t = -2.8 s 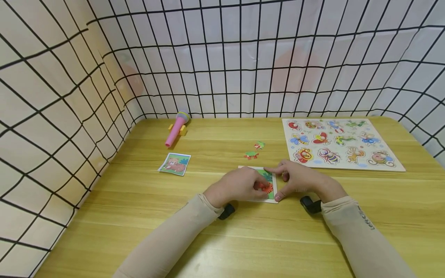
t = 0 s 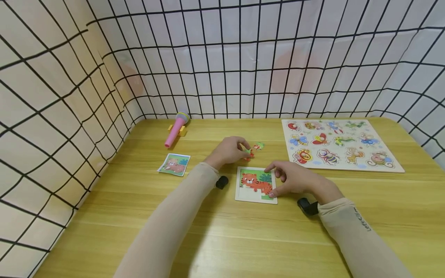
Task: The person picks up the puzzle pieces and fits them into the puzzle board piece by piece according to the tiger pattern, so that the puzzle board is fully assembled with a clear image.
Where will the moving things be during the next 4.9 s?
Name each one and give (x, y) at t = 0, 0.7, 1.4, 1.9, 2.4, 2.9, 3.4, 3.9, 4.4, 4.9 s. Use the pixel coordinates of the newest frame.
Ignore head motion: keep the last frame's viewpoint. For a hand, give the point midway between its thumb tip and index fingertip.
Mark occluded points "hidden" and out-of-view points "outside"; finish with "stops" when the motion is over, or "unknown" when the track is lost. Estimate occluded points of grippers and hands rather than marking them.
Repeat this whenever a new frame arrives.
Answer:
green and orange tiger puzzle piece: (250, 154) (242, 155) (245, 164) (250, 174) (252, 189) (254, 192) stops
left hand: (253, 153) (249, 154) (251, 163) (255, 173) (257, 187) (258, 190) (261, 193) (261, 194) (261, 195) (253, 183)

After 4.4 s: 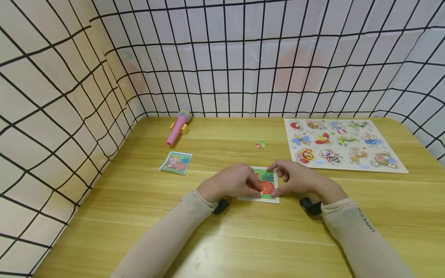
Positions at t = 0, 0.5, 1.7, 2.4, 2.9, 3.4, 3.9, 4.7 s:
green puzzle piece with tiger paw: (261, 145) (261, 145) (261, 145) (261, 144) (262, 144) (263, 146) (267, 151) (268, 157)
left hand: (263, 194) (255, 182) (246, 182) stops
right hand: (272, 183) (272, 182) (273, 170) (264, 145) (262, 144) (265, 146) (271, 150) (269, 156)

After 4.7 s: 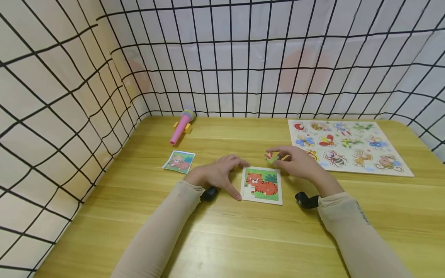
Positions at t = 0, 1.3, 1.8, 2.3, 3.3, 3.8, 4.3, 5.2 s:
green puzzle piece with tiger paw: (272, 158) (252, 191) stops
right hand: (272, 157) (257, 192) (253, 190) (252, 191) (253, 192) (253, 192) (253, 192) (273, 186)

